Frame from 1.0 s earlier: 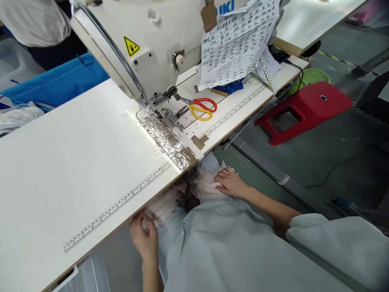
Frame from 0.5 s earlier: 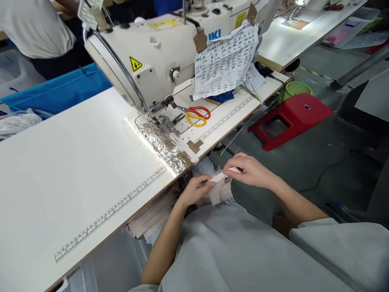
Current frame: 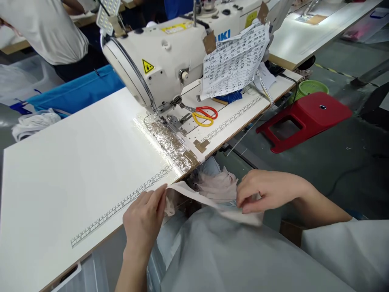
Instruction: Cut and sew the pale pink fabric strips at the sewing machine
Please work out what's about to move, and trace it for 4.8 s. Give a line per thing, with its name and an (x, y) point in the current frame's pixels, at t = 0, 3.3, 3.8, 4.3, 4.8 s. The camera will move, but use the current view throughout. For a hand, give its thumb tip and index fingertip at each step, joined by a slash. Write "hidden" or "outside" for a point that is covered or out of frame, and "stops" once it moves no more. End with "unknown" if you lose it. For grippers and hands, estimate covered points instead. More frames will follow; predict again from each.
pale pink fabric strip: (208, 202) (184, 155) (189, 148) (175, 159) (178, 187)
right hand: (237, 202)/(240, 205) (225, 136)/(223, 126) (226, 124)/(224, 117) (225, 133)/(222, 123) (214, 169)/(210, 169)

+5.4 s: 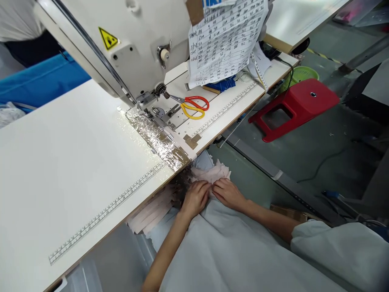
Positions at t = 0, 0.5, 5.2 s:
pale pink fabric strip: hidden (209, 190) (175, 148)
left hand: (204, 192)/(209, 186) (204, 199)/(205, 199) unknown
right hand: (212, 191)/(214, 193) (215, 184)/(213, 180) (223, 110)/(222, 102)

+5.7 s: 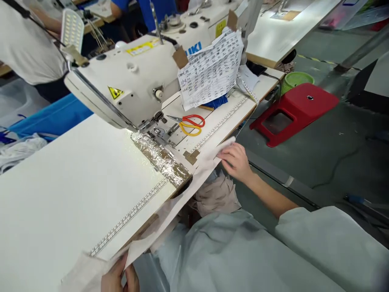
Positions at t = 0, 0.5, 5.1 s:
pale pink fabric strip: (177, 204) (202, 196) hidden
left hand: (125, 258)/(126, 256) (156, 229)/(153, 221) unknown
right hand: (221, 158)/(217, 158) (214, 187)/(216, 185) (220, 124)/(219, 117)

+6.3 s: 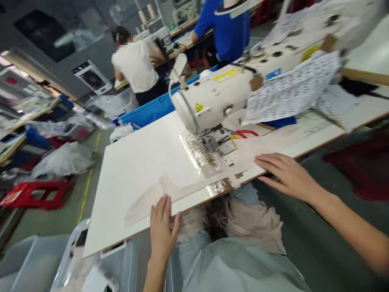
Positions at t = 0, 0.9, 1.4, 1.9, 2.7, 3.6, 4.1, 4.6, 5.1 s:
pale pink fabric strip: (204, 183) (195, 209) (193, 240) (199, 229) (202, 234) (201, 233) (203, 224) (207, 221) (177, 226)
left hand: (176, 212)/(171, 197) (189, 216)/(193, 218) (191, 216)/(190, 227) (196, 215)/(193, 225) (199, 223)/(194, 228) (192, 231)/(195, 233) (179, 228)/(184, 230) (167, 222)/(172, 224) (178, 220)/(181, 221)
right hand: (259, 177)/(251, 163) (215, 213)/(206, 218) (201, 215)/(208, 219) (200, 210)/(205, 212) (197, 214)/(206, 215) (206, 223)/(219, 219) (218, 214)/(236, 215) (229, 212)/(242, 214) (236, 146)/(245, 143)

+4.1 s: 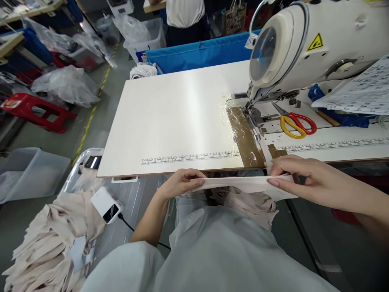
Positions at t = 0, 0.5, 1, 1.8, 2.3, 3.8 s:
red and yellow scissors: (292, 122) (292, 122) (296, 119) (272, 184) (265, 187) (254, 186)
pale pink fabric strip: (237, 184) (242, 183) (217, 177) (223, 187) (220, 190) (225, 191)
left hand: (206, 181)/(206, 184) (201, 171)/(199, 175) (223, 171)/(219, 174) (229, 182)/(228, 182) (226, 184)/(225, 185) (233, 187)/(224, 194)
right hand: (270, 180)/(279, 188) (274, 183)/(277, 189) (294, 125)/(302, 126) (262, 187)/(277, 181) (257, 185)/(270, 181) (247, 185)/(259, 185)

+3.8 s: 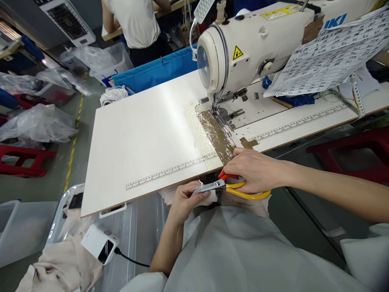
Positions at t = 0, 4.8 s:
red and yellow scissors: (232, 184) (251, 104)
pale pink fabric strip: (207, 196) (226, 148)
right hand: (226, 185)/(238, 181) (271, 144)/(267, 134)

